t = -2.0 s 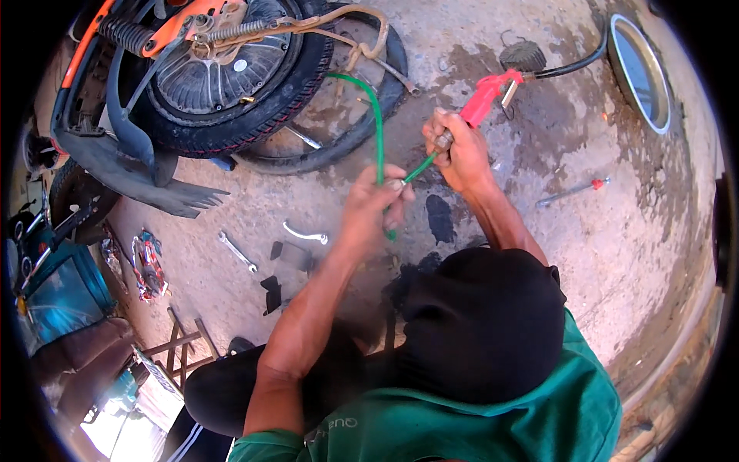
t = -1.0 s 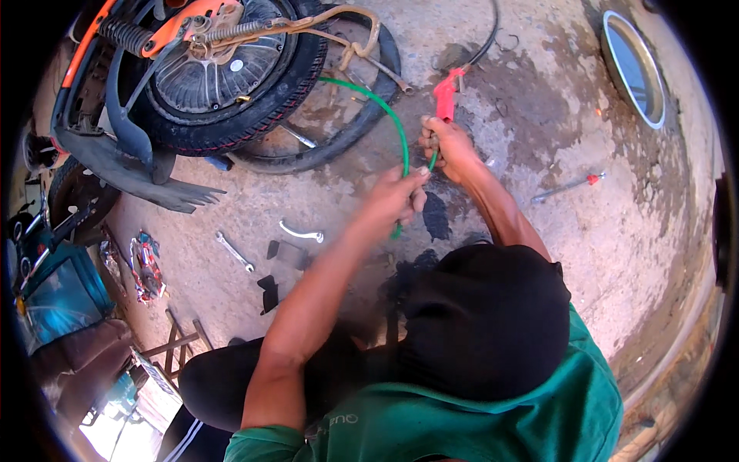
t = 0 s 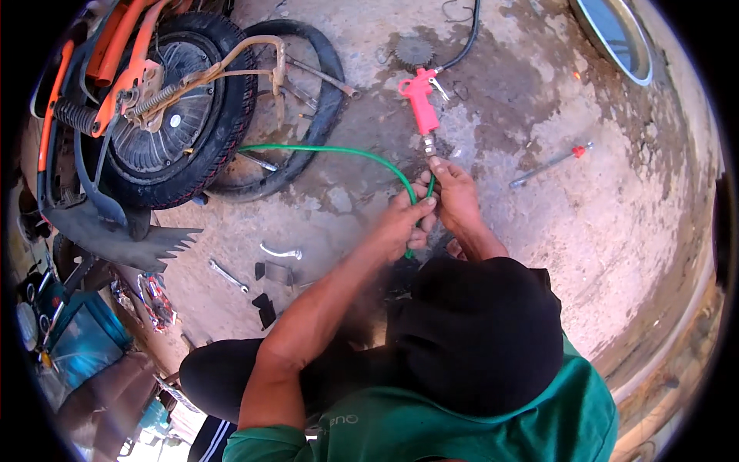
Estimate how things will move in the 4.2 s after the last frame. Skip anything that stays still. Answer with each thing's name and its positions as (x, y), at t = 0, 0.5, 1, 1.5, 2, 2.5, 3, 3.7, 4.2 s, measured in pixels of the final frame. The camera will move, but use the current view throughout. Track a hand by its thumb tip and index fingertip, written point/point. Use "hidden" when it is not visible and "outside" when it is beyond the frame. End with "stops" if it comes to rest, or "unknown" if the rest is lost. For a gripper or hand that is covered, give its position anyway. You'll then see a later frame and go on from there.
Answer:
red tire inflator gun with gauge: (420, 102) (437, 94) (413, 95) (388, 110) (371, 113) stops
green air hose: (375, 158) (383, 105) (376, 95) (358, 102) (341, 108) stops
black inflator hose with metal chuck: (473, 35) (471, 24) (425, 24) (384, 31) (363, 32) (362, 31) (370, 31) stops
left hand: (432, 197)/(431, 198) (444, 121)/(437, 140) (449, 122)/(446, 135) (428, 129)/(429, 144) (414, 130)/(416, 148) (415, 133)/(417, 150) (418, 135)/(418, 150) stops
right hand: (437, 160)/(427, 163) (462, 152)/(453, 156) (467, 161)/(453, 168) (450, 175)/(455, 181) (439, 176)/(439, 179) (434, 170)/(434, 167) (438, 157)/(425, 178) (437, 164)/(428, 180) (437, 167)/(429, 183)

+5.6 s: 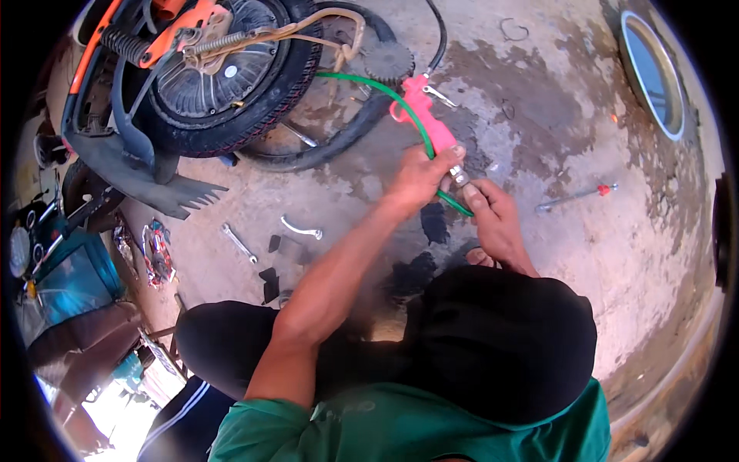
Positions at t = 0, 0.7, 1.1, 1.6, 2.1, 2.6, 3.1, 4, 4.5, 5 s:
red tire inflator gun with gauge: (425, 118) (420, 115) (415, 115) (414, 117) (408, 119) (404, 122) (359, 179) (342, 204) (307, 184) (307, 184)
green air hose: (402, 103) (399, 95) (397, 93) (396, 89) (393, 83) (390, 86) (357, 141) (369, 144) (331, 168) (294, 135)
black inflator hose with metal chuck: (442, 32) (436, 29) (431, 28) (427, 29) (417, 26) (417, 24) (451, 75) (282, 91) (280, 99) (274, 100)
left hand: (459, 149)/(454, 169) (452, 143)/(450, 161) (448, 141)/(446, 160) (443, 144)/(442, 164) (440, 147)/(435, 165) (433, 156)/(426, 165) (367, 228)/(362, 220) (348, 247)/(346, 236) (289, 207)/(275, 176) (260, 144)/(228, 103)
right hand: (468, 190)/(462, 196) (460, 183)/(459, 189) (458, 181)/(454, 194) (451, 185)/(447, 196) (450, 182)/(440, 196) (450, 178)/(435, 189) (474, 23)/(450, 28) (270, 103)/(298, 95) (271, 109)/(304, 100) (264, 113)/(300, 105)

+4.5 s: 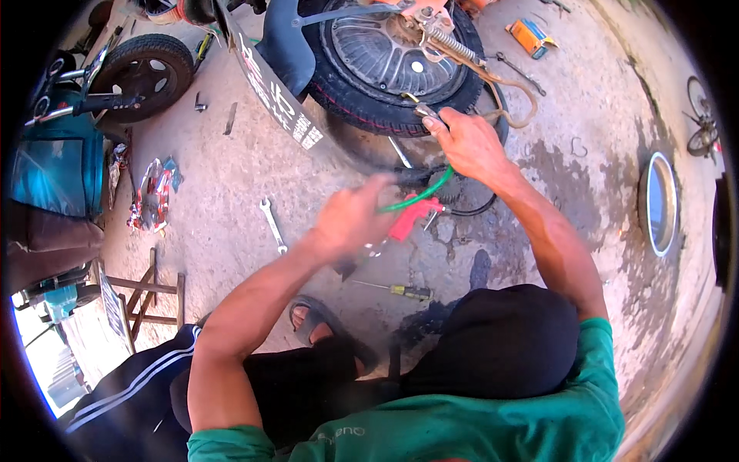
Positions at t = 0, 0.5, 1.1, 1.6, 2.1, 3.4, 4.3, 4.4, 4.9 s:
green air hose: (421, 195) (415, 151) (417, 161) (412, 149) (413, 148) (338, 218) stops
left hand: (387, 212)/(385, 178) (405, 143)/(386, 88) (396, 154)/(397, 98) (395, 148)/(397, 94) (396, 151)/(402, 96) (403, 228)/(415, 202) (420, 237)/(392, 208) (419, 237)/(392, 209) (412, 233)/(393, 216)
right hand: (427, 121)/(448, 129) (419, 119)/(441, 131) (421, 117)/(442, 134) (424, 110)/(449, 115) (426, 116)/(444, 114) (425, 111)/(427, 94) (419, 113)/(421, 98) stops

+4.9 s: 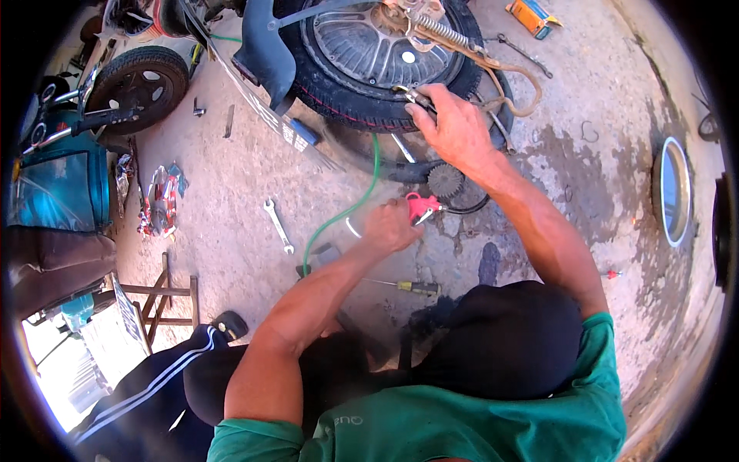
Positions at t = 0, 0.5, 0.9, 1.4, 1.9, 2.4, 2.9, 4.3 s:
left hand: (419, 227)/(400, 210) (413, 220)/(397, 199) (395, 133)/(372, 85) (402, 149)/(398, 93) (399, 149)/(394, 92) (416, 179)/(399, 147) (443, 225)/(413, 204) (425, 231)/(406, 206)
right hand: (413, 108)/(423, 93) (397, 106)/(417, 98) (413, 111)/(423, 96) (426, 107)/(430, 93) (423, 106)/(428, 97) stops

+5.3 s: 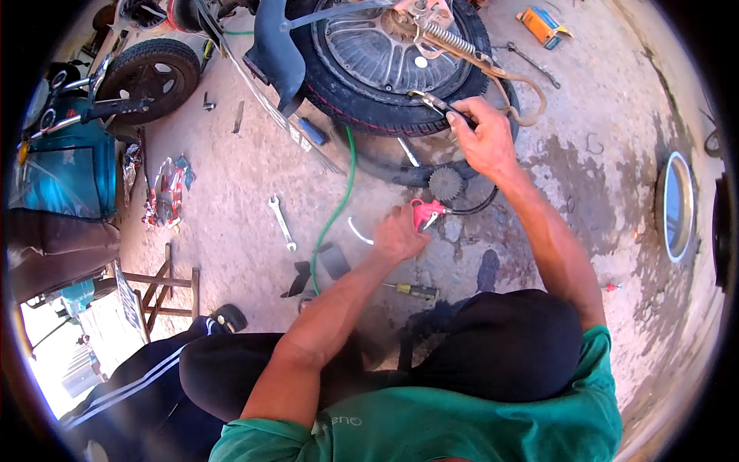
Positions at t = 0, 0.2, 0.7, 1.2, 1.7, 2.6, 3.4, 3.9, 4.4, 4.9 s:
black inflator hose with metal chuck: (448, 111) (434, 111) (444, 109) (440, 108) (436, 115) (428, 106) stops
left hand: (422, 234)/(407, 212) (422, 234)/(406, 212) (398, 131)/(388, 126) (392, 126)/(387, 122) (393, 101)/(396, 89) (394, 101)/(406, 93) (399, 103)/(405, 91) (403, 109)/(409, 91) (425, 190)/(405, 176) (434, 245)/(405, 218)
right hand: (450, 117)/(454, 110) (439, 116)/(444, 113) (447, 112)/(452, 109) (443, 114)/(448, 110) (433, 123)/(441, 116) (426, 111)/(430, 118) (421, 111)/(433, 104) (437, 108)/(437, 107) (432, 107)/(432, 103) (432, 108)/(432, 102)

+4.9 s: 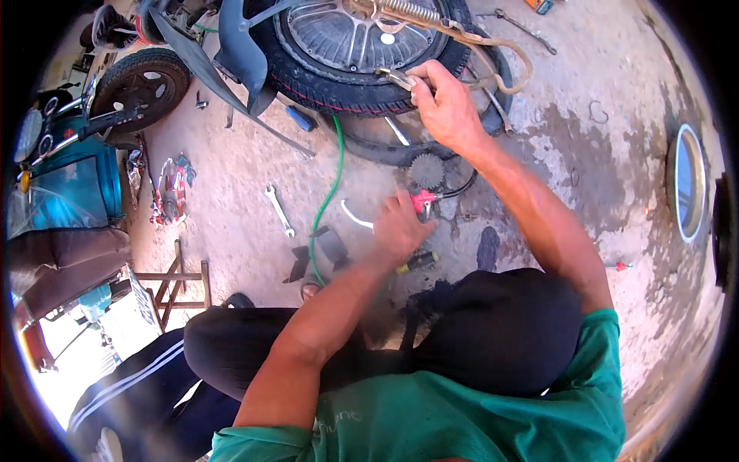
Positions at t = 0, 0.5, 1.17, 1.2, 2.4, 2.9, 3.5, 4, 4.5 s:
red tire inflator gun with gauge: (419, 202) (419, 204) (413, 206) (413, 206) (402, 199) (402, 199) (402, 199) (402, 199) hidden
black inflator hose with metal chuck: (409, 82) (408, 83) (376, 80) (375, 81) (393, 86) (388, 115) (370, 137) (336, 138) (334, 151)
left hand: (432, 223)/(401, 197) (424, 222)/(401, 199) (424, 224)/(397, 201) (423, 225)/(397, 201) (390, 112)/(387, 113) (349, 91)/(368, 93) (320, 93)/(354, 90) (308, 84)/(336, 90) (322, 85)/(313, 110)
right hand: (412, 82)/(412, 76) (412, 83)/(412, 78) (377, 82)/(377, 76) (378, 82)/(377, 75) (399, 87)/(395, 81) (377, 82)/(363, 79) (369, 77)/(347, 66) (358, 81)/(333, 63) (349, 78)/(331, 66)

